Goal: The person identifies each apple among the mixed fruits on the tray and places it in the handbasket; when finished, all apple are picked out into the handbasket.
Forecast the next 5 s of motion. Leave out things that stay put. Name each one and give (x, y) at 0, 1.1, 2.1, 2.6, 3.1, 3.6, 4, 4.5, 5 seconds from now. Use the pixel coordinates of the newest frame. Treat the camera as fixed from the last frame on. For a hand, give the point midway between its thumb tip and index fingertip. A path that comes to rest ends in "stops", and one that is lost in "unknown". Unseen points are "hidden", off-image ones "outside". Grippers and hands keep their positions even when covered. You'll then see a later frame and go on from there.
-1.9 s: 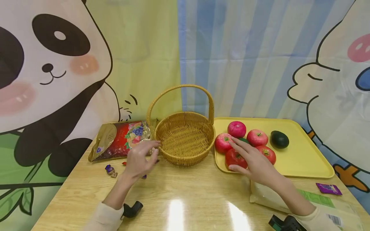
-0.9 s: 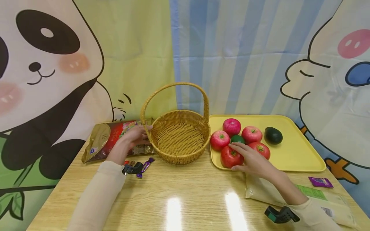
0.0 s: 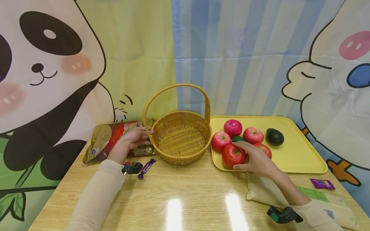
red apple: (234, 156) (204, 142) (176, 142) (172, 144) (170, 146) stops
right hand: (232, 157) (204, 142) (173, 141) (169, 144) (168, 145) (166, 145) (171, 142) (200, 135) (223, 134)

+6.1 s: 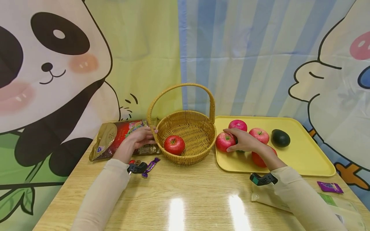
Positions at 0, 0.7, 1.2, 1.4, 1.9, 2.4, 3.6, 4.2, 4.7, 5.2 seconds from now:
pink-red apple: (225, 142) (226, 142) (229, 134) (224, 131) (206, 132) (198, 138) (195, 145) stops
right hand: (224, 140) (225, 141) (228, 134) (224, 131) (205, 132) (195, 138) (192, 144) (201, 139) (243, 146) (263, 153)

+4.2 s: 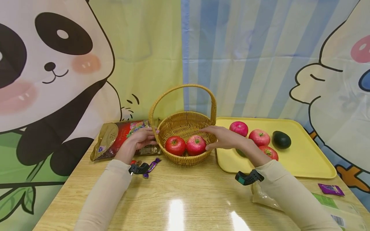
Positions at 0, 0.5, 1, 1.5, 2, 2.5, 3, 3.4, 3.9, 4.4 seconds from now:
red apple: (269, 154) (269, 154) (269, 154) (265, 157) (265, 157) (265, 156) (260, 148) (243, 138) (216, 128) (195, 124)
right hand: (202, 140) (244, 147) (265, 155) (266, 158) (266, 158) (267, 157) (261, 148) (245, 139) (216, 128) (193, 122)

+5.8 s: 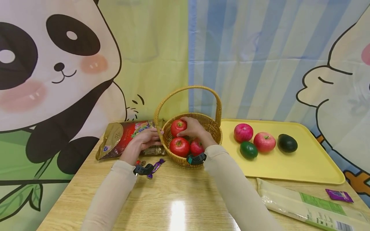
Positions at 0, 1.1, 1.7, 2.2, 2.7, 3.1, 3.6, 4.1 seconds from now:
right hand: (177, 127) (178, 127) (198, 128) (241, 133) (265, 137) stops

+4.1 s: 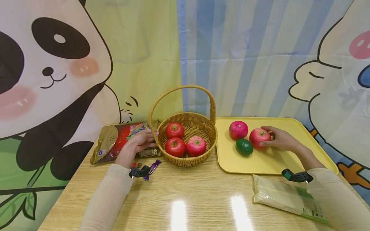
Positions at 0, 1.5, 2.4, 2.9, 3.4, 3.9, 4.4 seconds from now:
light pink apple: (260, 139) (227, 128) (198, 126) (193, 123) (190, 124) stops
right hand: (260, 137) (228, 127) (197, 124) (191, 122) (188, 121) stops

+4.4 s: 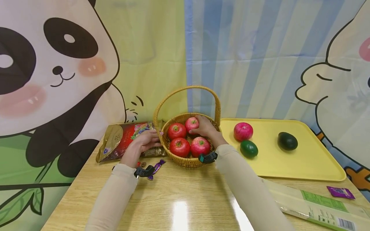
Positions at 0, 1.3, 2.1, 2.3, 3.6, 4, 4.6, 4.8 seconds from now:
magenta apple: (243, 132) (243, 132) (243, 132) (245, 132) (245, 129) (243, 128) (229, 127) (223, 128)
right hand: (191, 124) (214, 130) (247, 128) (245, 129) (244, 127) (242, 125) (228, 126) (221, 126)

